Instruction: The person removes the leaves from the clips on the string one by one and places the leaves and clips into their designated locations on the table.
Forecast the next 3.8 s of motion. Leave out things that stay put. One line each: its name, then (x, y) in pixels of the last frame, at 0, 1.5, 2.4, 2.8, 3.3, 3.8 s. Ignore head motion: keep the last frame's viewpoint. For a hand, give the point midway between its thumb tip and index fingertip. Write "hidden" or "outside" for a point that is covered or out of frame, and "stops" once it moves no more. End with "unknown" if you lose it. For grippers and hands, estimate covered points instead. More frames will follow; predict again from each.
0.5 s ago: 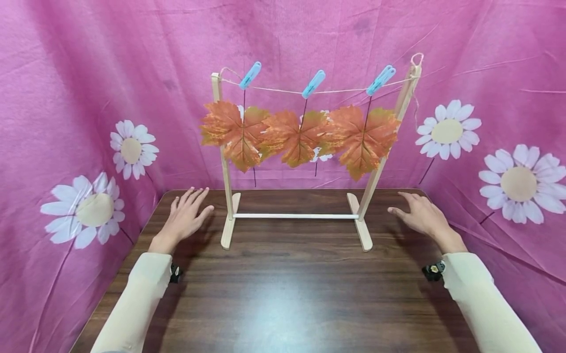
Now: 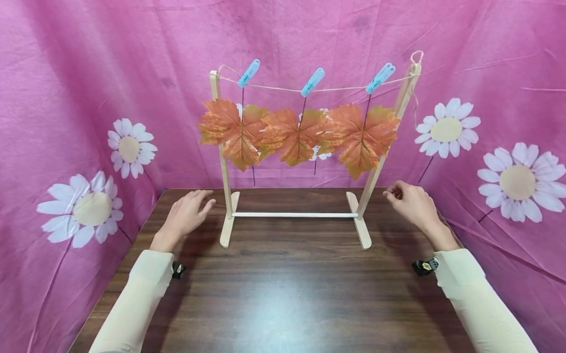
left hand: (216, 197) (229, 170) (240, 149) (241, 136) (241, 111) (242, 92)
right hand: (395, 194) (348, 161) (313, 142) (295, 130) (278, 102) (264, 68)

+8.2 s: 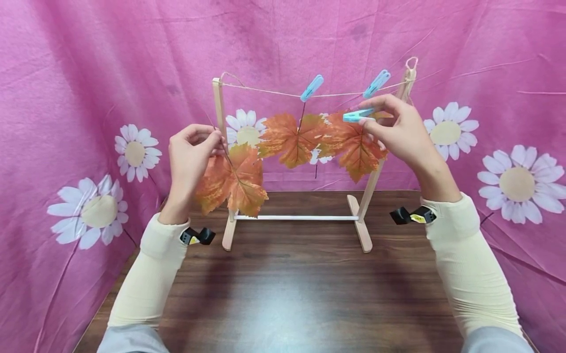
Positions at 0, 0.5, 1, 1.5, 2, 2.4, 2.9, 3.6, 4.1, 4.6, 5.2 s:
orange maple leaf: (233, 180) (241, 189) (251, 203) (260, 214) (267, 223) (273, 228) (280, 240) (285, 251) stops
light blue clothespin: (358, 116) (371, 135) (384, 155) (393, 170) (394, 182) (392, 190) (390, 197) (379, 206) (375, 209) stops
left hand: (222, 131) (229, 143) (236, 161) (245, 176) (249, 188) (253, 198) (258, 212) (265, 225) (267, 231) (262, 233) (262, 234)
right hand: (367, 112) (380, 136) (398, 156) (406, 173) (407, 187) (404, 194) (402, 201) (391, 210) (388, 211) stops

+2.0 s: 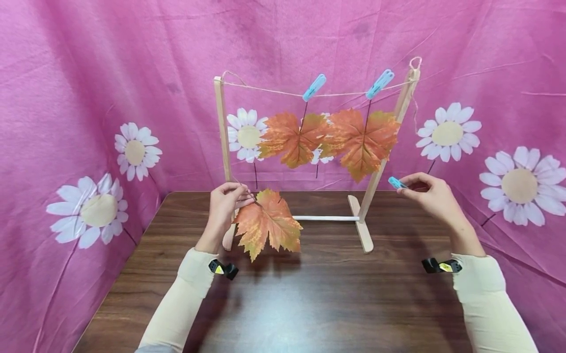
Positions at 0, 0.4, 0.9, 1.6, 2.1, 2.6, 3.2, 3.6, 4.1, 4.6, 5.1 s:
orange maple leaf: (268, 224) (274, 229) (281, 240) (285, 252) stops
light blue clothespin: (397, 183) (395, 191) (392, 198) (380, 207) (377, 209) stops
left hand: (250, 188) (253, 198) (259, 212) (266, 225) (268, 231) (263, 233) (263, 234) (262, 234) (263, 230) (266, 216) (270, 202)
right hand: (409, 187) (406, 195) (403, 202) (392, 210) (389, 212) (388, 212) (386, 212) (389, 209) (393, 202) (394, 192) (391, 182)

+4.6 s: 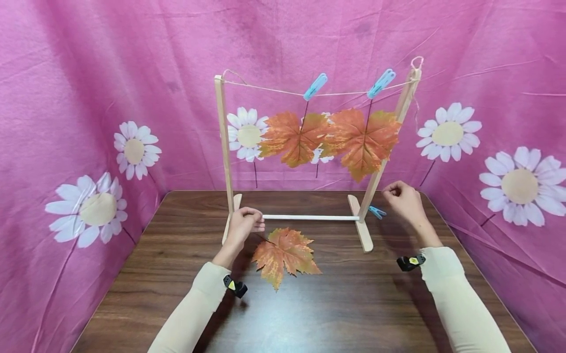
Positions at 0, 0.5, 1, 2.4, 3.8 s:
left hand: (266, 216) (270, 202) (274, 189) (299, 134) (316, 103)
right hand: (395, 192) (392, 182) (379, 173) (339, 119) (320, 79)

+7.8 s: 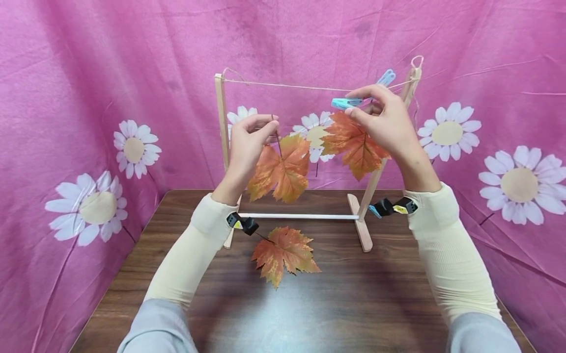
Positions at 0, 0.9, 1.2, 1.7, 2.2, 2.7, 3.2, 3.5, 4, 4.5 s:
orange maple leaf: (280, 169) (280, 188) (279, 195) (278, 207) (276, 219) (278, 230) (280, 238) (283, 243) (287, 250) (287, 250)
light blue clothespin: (347, 103) (347, 129) (348, 136) (355, 149) (362, 166) (372, 174) (381, 182) (386, 188) (386, 198) (387, 204)
left hand: (282, 119) (276, 141) (275, 149) (272, 164) (269, 177) (269, 188) (270, 199) (272, 206) (273, 217) (271, 221)
right hand: (354, 101) (356, 130) (358, 137) (364, 153) (373, 167) (383, 177) (394, 185) (397, 191) (397, 201) (397, 209)

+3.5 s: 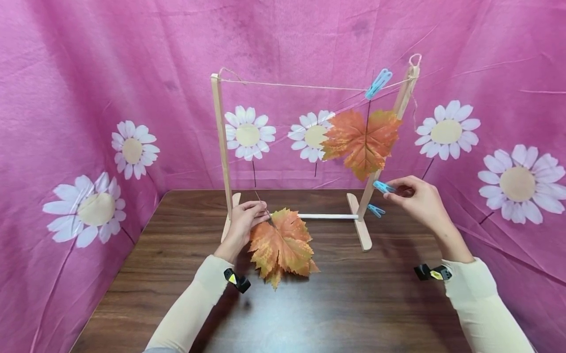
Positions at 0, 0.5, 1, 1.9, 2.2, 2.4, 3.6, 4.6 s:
orange maple leaf: (281, 243) (285, 250) (286, 250) (287, 254) (286, 256) stops
light blue clothespin: (384, 187) (384, 197) (386, 204) (385, 215) (384, 220) (383, 222) stops
left hand: (270, 206) (272, 217) (270, 221) (270, 229) (270, 232) (270, 232) (268, 231) (263, 205)
right hand: (395, 191) (395, 200) (396, 208) (397, 220) (395, 225) (394, 227) (394, 222) (382, 201)

